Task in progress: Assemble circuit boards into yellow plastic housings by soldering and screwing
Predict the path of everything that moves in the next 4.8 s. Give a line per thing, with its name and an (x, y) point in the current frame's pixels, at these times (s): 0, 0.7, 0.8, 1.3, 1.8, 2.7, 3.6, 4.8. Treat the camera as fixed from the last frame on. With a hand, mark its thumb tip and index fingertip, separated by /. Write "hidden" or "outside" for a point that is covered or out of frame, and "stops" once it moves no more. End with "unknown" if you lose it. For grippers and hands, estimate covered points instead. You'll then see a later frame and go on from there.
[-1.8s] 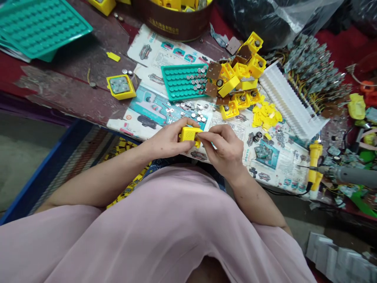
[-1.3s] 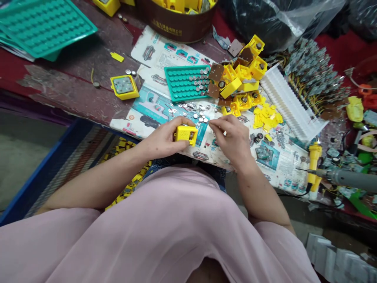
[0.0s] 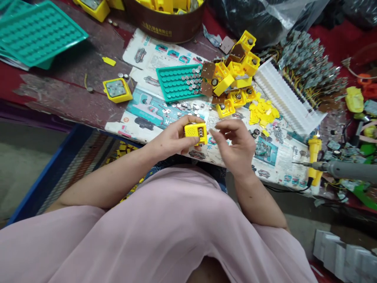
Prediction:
yellow plastic housing: (196, 134) (200, 128) (203, 128) (208, 142) (210, 147) (212, 140) (223, 138) (223, 144)
left hand: (201, 142)/(200, 124) (207, 123)/(199, 118) (209, 125)/(202, 118) (196, 145)/(200, 145) (198, 156)/(195, 151) (216, 140)/(210, 131) (222, 147)/(223, 130) (226, 149)/(226, 140)
right hand: (212, 131)/(211, 128) (207, 139)/(205, 127) (209, 139)/(207, 127) (211, 157)/(215, 137) (212, 157)/(211, 154) (258, 129)/(253, 126) (234, 141)/(234, 136) (217, 149)/(216, 133)

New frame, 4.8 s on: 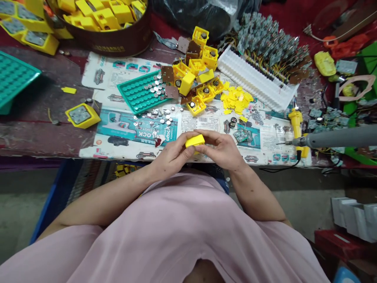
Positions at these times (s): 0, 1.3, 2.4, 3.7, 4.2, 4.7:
yellow plastic housing: (195, 142) (206, 146) (190, 140) (197, 138) (197, 138) (200, 139)
grey electric screwdriver: (340, 138) (340, 138) (340, 138) (315, 70) hidden (288, 114)
circuit board with grey buttons: hidden hidden (190, 139) (197, 138) (197, 138) (200, 139)
left hand: (198, 146)/(201, 136) (197, 150)/(206, 138) (189, 148)/(191, 129) (271, 100)/(297, 3) (350, 170)/outside (196, 145)/(203, 124)
right hand: (192, 148)/(191, 132) (204, 151)/(203, 141) (309, 151)/(309, 153) (235, 106)/(267, 80) (244, 119)/(263, 70) (258, 119)/(236, 131)

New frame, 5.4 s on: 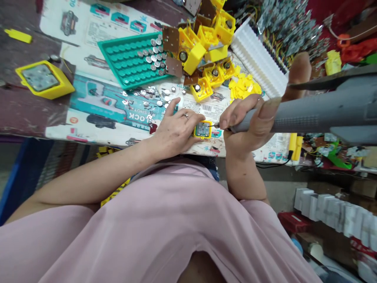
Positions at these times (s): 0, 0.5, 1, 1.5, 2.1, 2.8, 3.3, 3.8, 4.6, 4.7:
yellow plastic housing: (203, 130) (203, 131) (202, 131) (211, 135) (211, 135) (211, 135) (205, 129) (207, 133) (205, 135) (205, 135)
grey electric screwdriver: (312, 112) (315, 112) (319, 112) (353, 136) outside (372, 137) outside stops
left hand: (202, 136)/(202, 119) (204, 137)/(200, 124) (204, 138)/(204, 121) (226, 129)/(218, 130) (245, 139)/(239, 143) (224, 114)/(220, 119) (199, 130)/(193, 119) (197, 130)/(196, 124) (201, 143)/(207, 121) (204, 143)/(207, 122)

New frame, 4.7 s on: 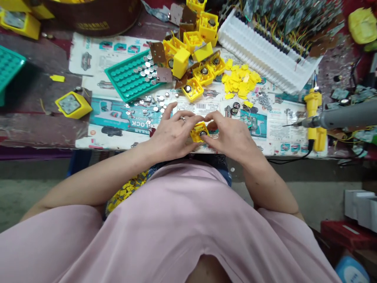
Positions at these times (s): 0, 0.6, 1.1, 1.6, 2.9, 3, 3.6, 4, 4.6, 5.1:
yellow plastic housing: (199, 132) (198, 135) (199, 134) (211, 139) (208, 148) (208, 147) (208, 141) (208, 137) (210, 141) (197, 139)
yellow soldering iron: (313, 106) (313, 106) (313, 106) (313, 106) (299, 122) (296, 126) (301, 128) (334, 152) (246, 125) (249, 109)
circuit board with grey buttons: hidden hidden hidden hidden hidden hidden hidden hidden (217, 131) (206, 132)
small round black speaker: (203, 134) hidden hidden hidden hidden hidden hidden hidden hidden (219, 123)
left hand: (201, 140)/(202, 120) (201, 141)/(202, 124) (203, 142)/(202, 130) (209, 136)/(206, 136) (233, 137)/(236, 129) (258, 136)/(259, 122) (309, 97)/(285, 113) (211, 151)/(215, 145) (209, 129)/(215, 128) (206, 134)/(206, 133)
right hand: (203, 135)/(205, 121) (205, 133)/(206, 130) (206, 135)/(204, 135) (291, 169)/(274, 153) unknown

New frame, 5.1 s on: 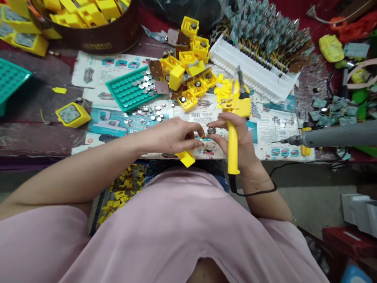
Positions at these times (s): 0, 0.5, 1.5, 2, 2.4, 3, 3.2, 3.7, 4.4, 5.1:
yellow soldering iron: (236, 118) (224, 119) (297, 167) (246, 170) (240, 171) (242, 169) (244, 168) (237, 136) (279, 109) (265, 177)
green and brown circuit board: (236, 130) (236, 130) (236, 130) (236, 130) (236, 130) (236, 130) (236, 130) (236, 130) (236, 130) (236, 90)
left hand: (200, 141)/(201, 140) (197, 132)/(195, 131) (208, 131)/(204, 136) (209, 132)/(204, 137) (208, 132)/(203, 137) (206, 133)/(202, 137) (205, 134)/(200, 138) (193, 129)/(190, 132) (215, 111)/(217, 112) (227, 88)/(223, 89)
right hand: (211, 137)/(217, 117) (208, 131)/(206, 120) (283, 177)/(301, 146) (232, 167)/(241, 156) (230, 169)/(232, 161) (229, 166)/(232, 159) (232, 169)/(237, 160) (218, 142)/(218, 131) (257, 119)/(260, 102) (256, 177)/(250, 170)

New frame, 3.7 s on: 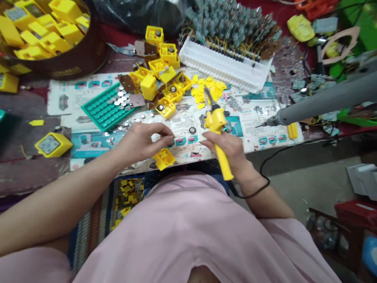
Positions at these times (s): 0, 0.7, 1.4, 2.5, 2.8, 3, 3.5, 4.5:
yellow soldering iron: (218, 134) (251, 100) (254, 168) (281, 168) (293, 168) (222, 116) (233, 120) (214, 113)
green and brown circuit board: (219, 127) (219, 127) (200, 91) (184, 131) (184, 135) (184, 138) (195, 135) (194, 135)
left hand: (172, 136)/(172, 139) (193, 113)/(197, 113) (195, 90)/(192, 91) (194, 116)/(195, 114) (190, 119)/(190, 119) (192, 121)/(191, 120) (189, 121)/(186, 123) (191, 122)/(190, 125)
right hand: (201, 143)/(199, 132) (234, 113)/(232, 97) (248, 170)/(240, 164) unknown

